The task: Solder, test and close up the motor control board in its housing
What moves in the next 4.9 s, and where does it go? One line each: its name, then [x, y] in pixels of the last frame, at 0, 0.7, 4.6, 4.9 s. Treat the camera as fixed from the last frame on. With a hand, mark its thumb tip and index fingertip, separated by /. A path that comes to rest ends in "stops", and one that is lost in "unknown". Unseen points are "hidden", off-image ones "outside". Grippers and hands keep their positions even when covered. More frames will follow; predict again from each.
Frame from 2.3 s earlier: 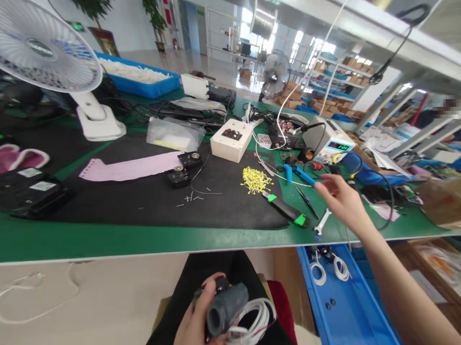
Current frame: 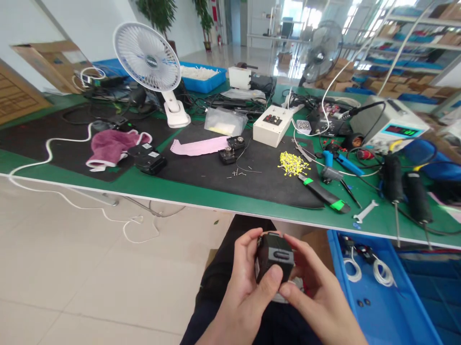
black motor housing with coiled white cable: [274, 259] [281, 265] [293, 209] [293, 209]
small black round knob: hidden [283, 247] [296, 202] [296, 201]
left hand: [274, 263]/[266, 235] [283, 281]/[278, 241] [298, 204]/[300, 199] [298, 205]/[300, 198]
right hand: [280, 282]/[284, 239] [292, 289]/[293, 244] unknown

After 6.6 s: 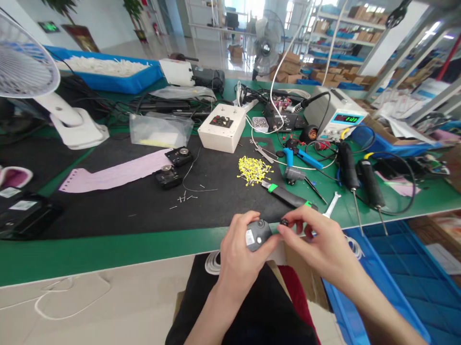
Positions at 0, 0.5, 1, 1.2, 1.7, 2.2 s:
black motor housing with coiled white cable: [257, 234] [254, 233] [256, 233] [256, 232] [260, 257] [269, 285]
small black round knob: [284, 222] [350, 275] hidden hidden hidden outside
left hand: [271, 234]/[259, 218] [278, 242]/[249, 213] [278, 235]/[253, 212] [278, 235]/[252, 213] [277, 251]/[258, 226] [249, 255]/[274, 252]
right hand: [284, 230]/[287, 228] [341, 273]/[347, 275] [335, 284]/[338, 280] [335, 281]/[338, 278] [334, 271]/[331, 268] [272, 308]/[284, 258]

